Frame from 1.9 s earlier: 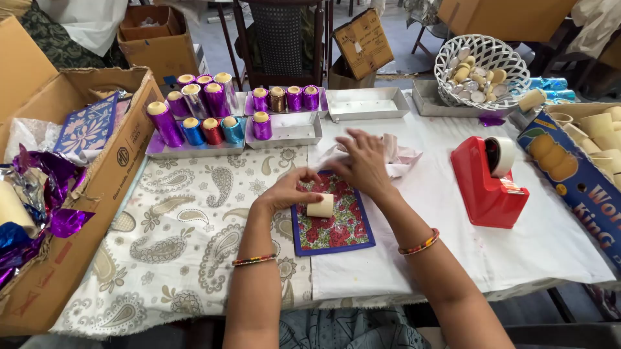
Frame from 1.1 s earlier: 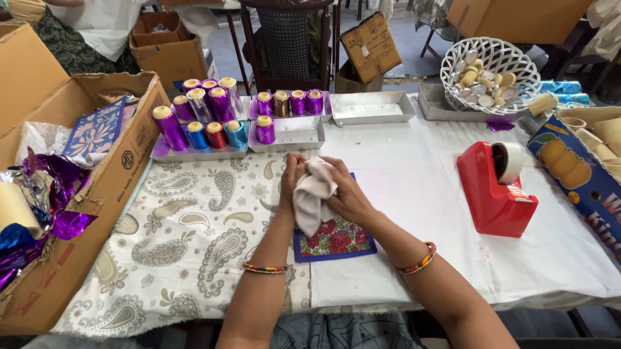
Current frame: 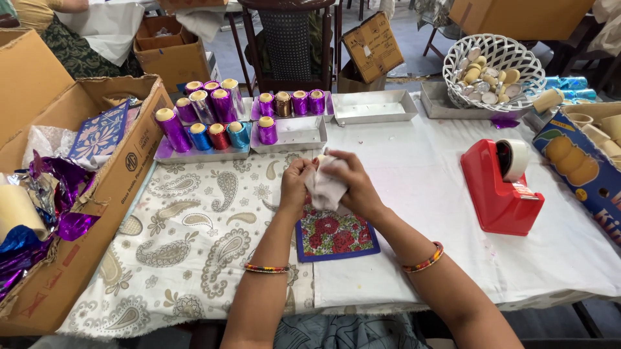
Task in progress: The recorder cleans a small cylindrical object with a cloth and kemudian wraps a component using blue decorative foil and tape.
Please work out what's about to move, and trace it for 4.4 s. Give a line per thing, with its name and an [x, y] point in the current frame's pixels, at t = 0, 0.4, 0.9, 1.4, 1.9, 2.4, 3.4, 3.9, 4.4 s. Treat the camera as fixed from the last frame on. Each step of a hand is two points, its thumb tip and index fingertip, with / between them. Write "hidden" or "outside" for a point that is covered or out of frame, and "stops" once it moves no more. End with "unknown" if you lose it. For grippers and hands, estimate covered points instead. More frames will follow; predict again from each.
small cream cylinder: [321, 161] [327, 163] [328, 166] [327, 166] [322, 169] [318, 171] [326, 169] stops
white wiping cloth: [327, 184] [332, 188] [329, 192] [330, 192] [329, 183] [328, 192] [343, 182] [341, 179] [343, 188]
left hand: [313, 165]/[316, 169] [321, 169]/[323, 171] [318, 165]/[324, 170] [318, 164]/[325, 171] [312, 162]/[317, 169] [310, 162]/[308, 160] [324, 168]/[319, 155] [320, 165]/[325, 163] [332, 178]/[323, 162]
right hand: [330, 186]/[326, 165] [324, 192]/[325, 176] [326, 193]/[320, 174] [327, 195]/[321, 171] [328, 190]/[315, 178] [332, 188]/[329, 158] [344, 173]/[344, 157] [337, 178]/[344, 159] [345, 174]/[339, 163]

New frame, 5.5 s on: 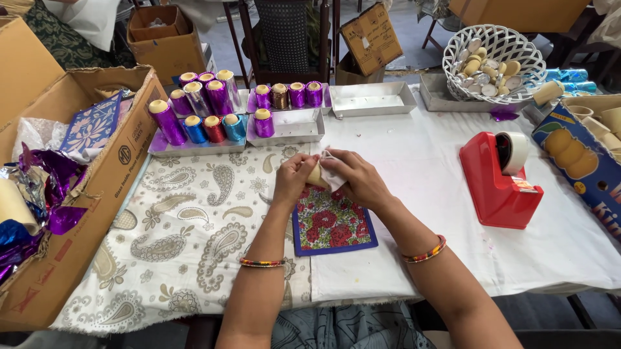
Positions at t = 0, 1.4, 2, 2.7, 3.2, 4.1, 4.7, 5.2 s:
small cream cylinder: [317, 174] [322, 172] [328, 168] [330, 165] [324, 164] [317, 153] [321, 157] [325, 161]
white wiping cloth: [332, 173] [337, 169] [343, 182] [346, 189] [339, 190] [329, 177] [330, 185] [333, 186]
left hand: [314, 159]/[318, 160] [318, 161]/[321, 153] [330, 170]/[322, 142] [335, 177]/[323, 154] [315, 153]/[321, 152] [316, 158]/[312, 154] [314, 157]/[313, 164] [316, 158]/[318, 164]
right hand: [329, 180]/[320, 161] [338, 177]/[333, 160] [341, 167]/[338, 159] [344, 167]/[337, 160] [339, 180]/[327, 160] [339, 171]/[329, 149] [328, 166]/[333, 152] [324, 178]/[327, 159]

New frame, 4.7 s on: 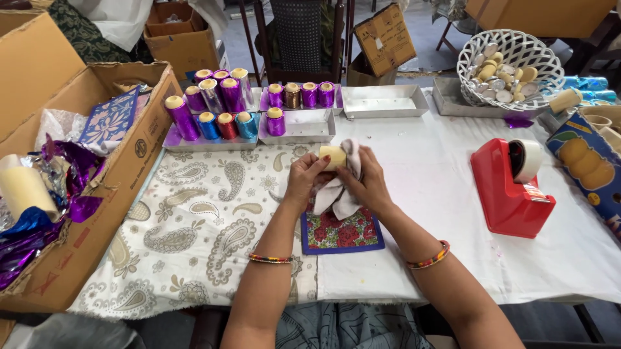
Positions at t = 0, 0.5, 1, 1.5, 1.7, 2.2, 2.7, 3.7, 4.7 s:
left hand: [325, 158]/[324, 164] [327, 158]/[329, 165] [330, 162]/[328, 165] [312, 148]/[325, 157] [322, 160]/[314, 150] [335, 175]/[331, 151] [335, 173]/[331, 167] [326, 160]/[328, 164] [330, 163]/[331, 166]
right hand: [340, 166]/[344, 152] [335, 179]/[338, 160] [335, 180]/[338, 157] [332, 186]/[328, 179] [343, 173]/[348, 152] [333, 183]/[343, 146] [334, 185]/[340, 149] [338, 180]/[343, 147] [333, 181]/[337, 160]

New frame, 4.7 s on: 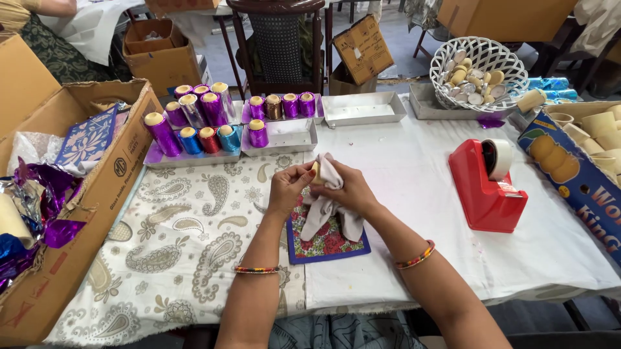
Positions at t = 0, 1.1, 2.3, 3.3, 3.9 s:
white wiping cloth: [330, 201] [330, 198] [331, 205] [322, 186] [333, 199]
left hand: [312, 172]/[313, 175] [320, 173]/[317, 174] [324, 174]/[310, 176] [324, 188]/[311, 165] [327, 183]/[315, 160]
right hand: [316, 189]/[319, 169] [326, 170]/[333, 156] [333, 161]/[321, 169] [314, 191]/[315, 164] [330, 165]/[330, 156]

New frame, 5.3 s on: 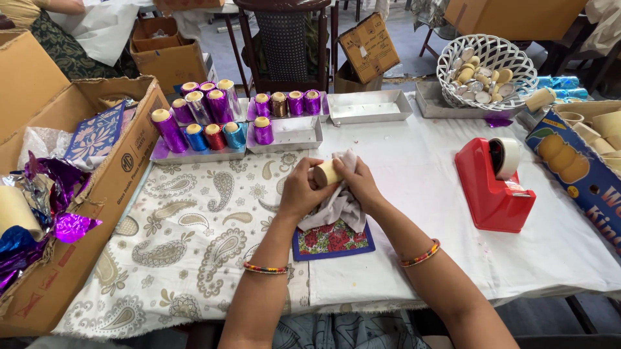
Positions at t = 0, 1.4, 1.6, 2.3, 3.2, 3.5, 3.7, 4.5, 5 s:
small cream cylinder: [327, 174] [323, 177] [316, 184] [325, 175] [328, 173] [321, 182] [325, 177] [322, 167] [315, 174]
white wiping cloth: [337, 202] [330, 212] [327, 213] [328, 211] [329, 211] [327, 212] [328, 211] [332, 206] [328, 211]
left hand: [337, 185]/[321, 164] [322, 167]/[322, 155] [311, 163]/[321, 171] [323, 169]/[320, 161] [323, 170]/[322, 159] [319, 168]/[321, 170] [325, 173]/[319, 163] [330, 174]/[321, 156] [303, 158]/[316, 167]
right hand: [344, 156]/[337, 159] [340, 169]/[344, 168] [326, 181]/[331, 172] [338, 169]/[342, 166] [344, 167]/[348, 166] [331, 179]/[333, 171] [338, 173]/[337, 165] [340, 162]/[330, 159] [317, 195]/[325, 172]

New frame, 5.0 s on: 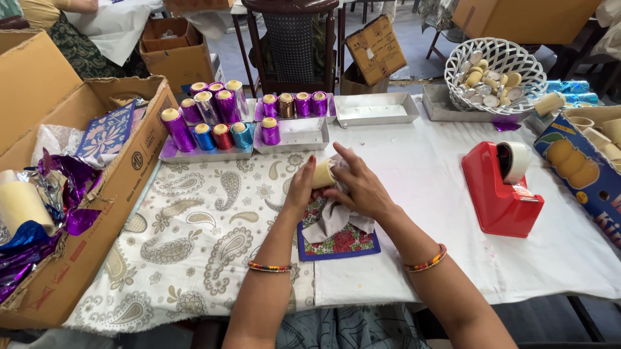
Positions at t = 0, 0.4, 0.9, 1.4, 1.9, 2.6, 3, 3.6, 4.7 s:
small cream cylinder: [323, 174] [327, 165] [321, 172] [320, 164] [319, 182] [332, 168] [329, 172] [329, 167] [336, 173]
left hand: [311, 159]/[324, 168] [332, 172]/[322, 153] [307, 156]/[320, 163] [318, 161]/[313, 152] [313, 161]/[323, 179] [339, 178]/[326, 160] [320, 163]/[325, 161] [329, 171]/[323, 155] [333, 171]/[329, 154]
right hand: [325, 195]/[333, 172] [338, 179]/[341, 167] [342, 192]/[328, 181] [345, 189]/[331, 164] [333, 183]/[322, 170] [353, 162]/[341, 157] [345, 181]/[338, 170] [348, 169]/[338, 159] [350, 175]/[348, 163]

